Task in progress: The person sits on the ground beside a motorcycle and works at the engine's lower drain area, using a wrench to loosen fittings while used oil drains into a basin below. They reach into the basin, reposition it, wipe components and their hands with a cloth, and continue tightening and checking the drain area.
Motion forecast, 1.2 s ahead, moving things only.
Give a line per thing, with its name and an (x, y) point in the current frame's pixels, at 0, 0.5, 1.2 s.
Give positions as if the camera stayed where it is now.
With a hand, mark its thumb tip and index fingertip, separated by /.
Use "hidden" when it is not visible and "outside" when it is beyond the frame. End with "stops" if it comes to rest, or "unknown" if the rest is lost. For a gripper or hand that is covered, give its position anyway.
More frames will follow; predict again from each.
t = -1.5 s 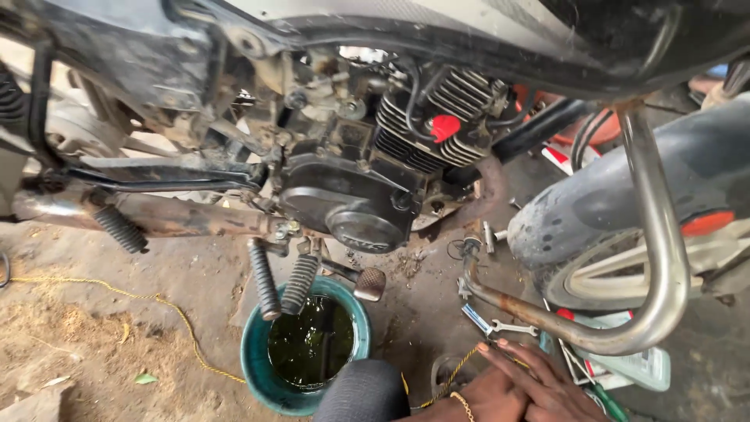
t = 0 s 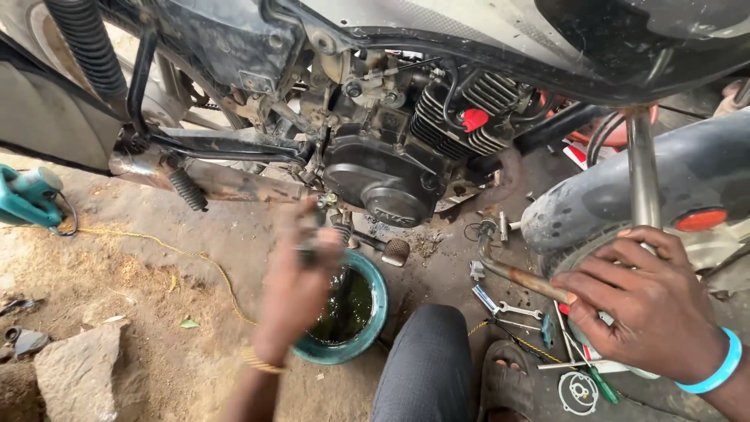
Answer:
metal kick-start lever with ribbed rubber grip: (307, 249) (369, 170) (358, 173)
left hand: (333, 243)/(322, 205) (432, 205)/(407, 140) (331, 239)/(313, 228)
right hand: (578, 299)/(568, 283) (604, 308)/(601, 301) (597, 331)/(596, 322)

